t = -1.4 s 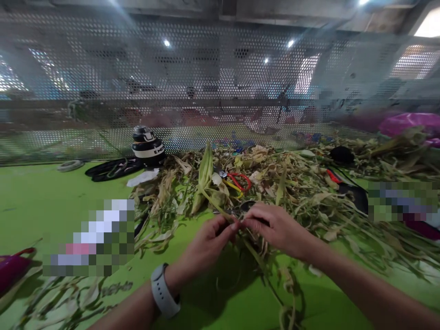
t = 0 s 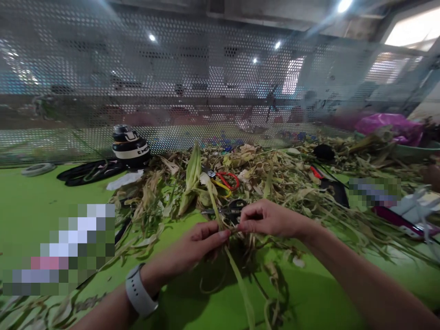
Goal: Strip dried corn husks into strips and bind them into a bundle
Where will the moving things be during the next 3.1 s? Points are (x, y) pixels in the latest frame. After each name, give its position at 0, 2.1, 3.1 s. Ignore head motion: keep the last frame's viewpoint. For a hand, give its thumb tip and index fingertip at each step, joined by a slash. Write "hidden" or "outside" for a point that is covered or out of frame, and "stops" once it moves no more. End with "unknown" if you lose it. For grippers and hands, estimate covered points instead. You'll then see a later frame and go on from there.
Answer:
long pale green corn husk strip: (224, 237) (214, 213) (223, 213)
left hand: (231, 235)/(228, 248) (223, 219)/(219, 210) (220, 219)/(223, 215)
right hand: (240, 233)/(247, 236) (229, 215)/(233, 196) (236, 217)/(229, 218)

